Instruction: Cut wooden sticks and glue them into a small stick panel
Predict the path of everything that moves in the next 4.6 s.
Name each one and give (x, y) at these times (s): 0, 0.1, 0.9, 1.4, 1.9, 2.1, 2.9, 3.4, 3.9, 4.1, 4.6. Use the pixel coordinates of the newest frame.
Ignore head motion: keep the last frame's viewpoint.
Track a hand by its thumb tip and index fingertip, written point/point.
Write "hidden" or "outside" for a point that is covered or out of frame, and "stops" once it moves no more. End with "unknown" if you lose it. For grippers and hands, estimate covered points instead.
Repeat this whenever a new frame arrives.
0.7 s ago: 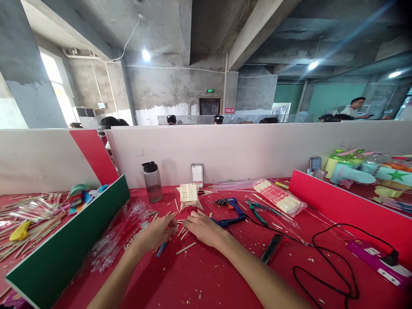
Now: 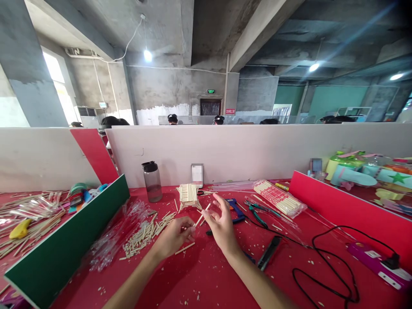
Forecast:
long wooden stick: (202, 215) (201, 213) (207, 213) (203, 214) (205, 213) (205, 212) (206, 211) (204, 211) (203, 214) (204, 214) (208, 209)
left hand: (197, 226)/(194, 232) (198, 225)/(195, 231) (198, 233)/(203, 222) (198, 235)/(200, 227) (197, 233)/(202, 219) (196, 232)/(202, 219) (199, 232)/(204, 220) (202, 227)/(201, 232) (203, 229)/(200, 235) (202, 235)/(199, 239) (199, 225)/(197, 230)
right hand: (206, 211)/(214, 195) (204, 211)/(208, 199) (202, 215)/(204, 209) (200, 220)/(200, 215) (202, 215)/(201, 211) (202, 215)/(201, 212) (203, 215)/(202, 213) (198, 217)/(197, 217) (198, 218)/(198, 219) (199, 217)/(199, 218) (207, 209)/(207, 209)

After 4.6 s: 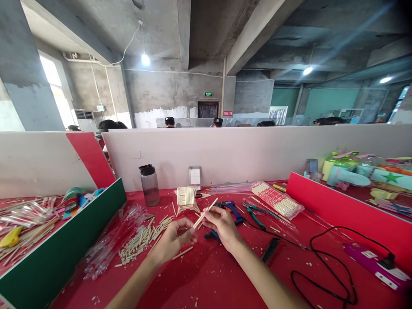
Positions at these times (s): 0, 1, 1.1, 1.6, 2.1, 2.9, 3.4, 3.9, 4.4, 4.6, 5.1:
blue long-handled cutter: (238, 238) (238, 238) (238, 238) (238, 238) (238, 238) (238, 238) (231, 246) (232, 232) (221, 231) (219, 232) (217, 232)
long wooden stick: (206, 212) (205, 214) (203, 216) (202, 216) (201, 217) (200, 218) (194, 216) (189, 215) (187, 214) (190, 212) (190, 215)
short wooden stick: (199, 221) (197, 224) (196, 226) (196, 226) (195, 227) (195, 228) (190, 225) (185, 222) stops
left hand: (197, 228)/(195, 234) (187, 222)/(191, 223) (194, 225)/(196, 226) (200, 232)/(196, 236) (200, 233)/(196, 240) (202, 237)/(195, 243) unknown
right hand: (205, 212)/(204, 212) (203, 215)/(202, 214) (201, 217)/(200, 216) (197, 221)/(197, 221) (197, 222)/(196, 221) (194, 225)/(195, 224) (219, 249)/(218, 219) (219, 230)/(219, 220) (207, 225)/(204, 222) (204, 227)/(203, 226) (204, 226)/(207, 234)

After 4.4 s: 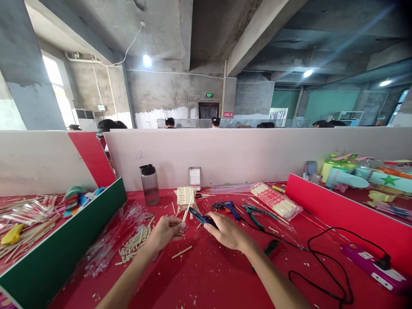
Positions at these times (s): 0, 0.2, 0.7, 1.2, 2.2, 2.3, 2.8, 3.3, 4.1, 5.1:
blue long-handled cutter: (220, 230) (218, 231) (216, 230) (216, 231) (217, 232) (218, 233) (230, 237) (218, 239) (216, 238) (218, 235)
long wooden stick: (187, 213) (190, 211) (190, 214) (190, 215) (191, 215) (192, 215) (203, 224) (193, 244) stops
left hand: (189, 223)/(186, 230) (191, 225)/(188, 232) (190, 228)/(186, 236) (191, 230)/(186, 238) (191, 229)/(185, 238) (191, 229)/(185, 237) (185, 235)/(185, 237) (195, 234)/(201, 224) (189, 234)/(198, 221) (191, 230)/(194, 217)
right hand: (206, 224)/(204, 221) (204, 226)/(203, 225) (203, 225)/(206, 233) (202, 227)/(204, 234) (202, 226)/(208, 232) (203, 225)/(209, 230) (217, 228)/(224, 235) (206, 237)/(213, 237) (203, 235)/(209, 235) (207, 233)/(213, 232)

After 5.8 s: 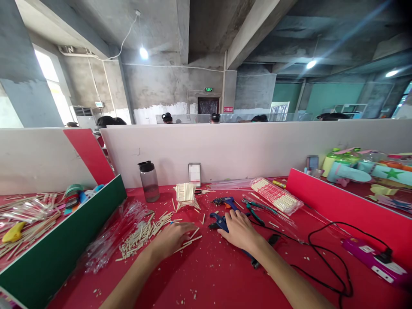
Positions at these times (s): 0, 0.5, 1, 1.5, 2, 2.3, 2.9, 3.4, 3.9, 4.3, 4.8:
long wooden stick: (192, 240) (190, 242) (190, 249) (193, 227) (196, 238) (196, 239) (195, 239) (196, 238) (200, 236) (202, 234) (214, 216)
short wooden stick: (183, 248) (183, 248) (187, 238) (191, 229) (194, 239) (195, 240) (194, 240) (195, 239) (199, 237) (200, 235) (213, 217)
left hand: (188, 236)/(199, 229) (183, 238)/(185, 240) (183, 249)/(185, 250) (191, 229)/(188, 234) (202, 241)/(198, 231) (199, 246)/(201, 234) (199, 247)/(203, 229) (198, 249)/(202, 228) (177, 221)/(178, 217) (184, 230)/(188, 229) (184, 230)/(185, 235)
right hand: (220, 228)/(226, 216) (199, 238)/(197, 241) (193, 250)/(191, 248) (192, 231)/(191, 231) (196, 228)/(191, 227) (195, 234)/(190, 233) (194, 238)/(190, 235) (195, 237)/(193, 239) (198, 232)/(198, 236) (199, 228)/(201, 231) (214, 209)/(213, 210)

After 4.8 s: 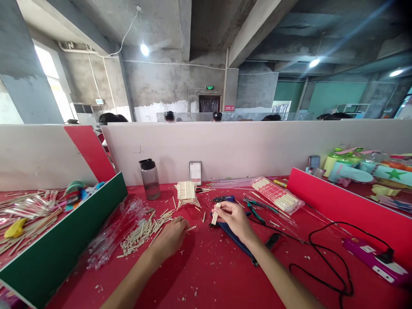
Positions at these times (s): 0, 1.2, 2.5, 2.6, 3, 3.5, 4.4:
long wooden stick: (216, 215) (225, 207) (226, 214) (226, 214) hidden hidden hidden
short wooden stick: (214, 215) (223, 208) (224, 215) (224, 215) hidden hidden hidden
left hand: (184, 228)/(186, 233) (180, 226)/(181, 227) (176, 214)/(180, 217) (181, 215)/(183, 217) (195, 217)/(198, 215) (173, 216)/(178, 218) (191, 221)/(192, 222)
right hand: (215, 208)/(214, 209) (223, 203)/(224, 205) (223, 206)/(223, 211) (224, 205)/(224, 210) (228, 209)/(224, 211) (228, 216)/(223, 216) (228, 213)/(225, 216)

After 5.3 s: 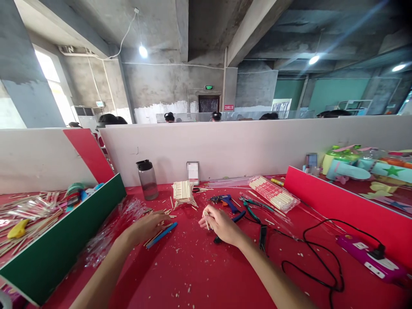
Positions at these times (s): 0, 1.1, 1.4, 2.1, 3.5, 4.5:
long wooden stick: (208, 221) (191, 238) (190, 238) (188, 236) (196, 232) (196, 235)
short wooden stick: (207, 222) (189, 239) (188, 239) (187, 237) (194, 232) (194, 235)
right hand: (204, 215)/(206, 220) (185, 234)/(188, 235) (183, 236)/(185, 236) (181, 237)/(186, 237) (192, 223)/(193, 210) (191, 226)/(191, 214)

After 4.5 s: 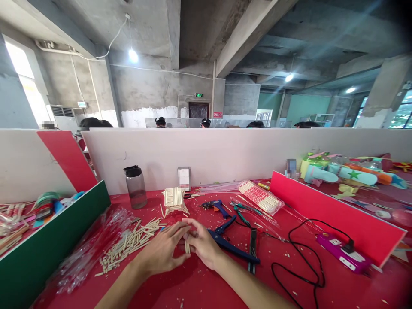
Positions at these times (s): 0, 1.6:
long wooden stick: (188, 245) (183, 256)
short wooden stick: (186, 245) (182, 256)
left hand: (186, 257)/(194, 230) (184, 266)/(192, 245)
right hand: (183, 235)/(183, 222) (262, 204)/(261, 205)

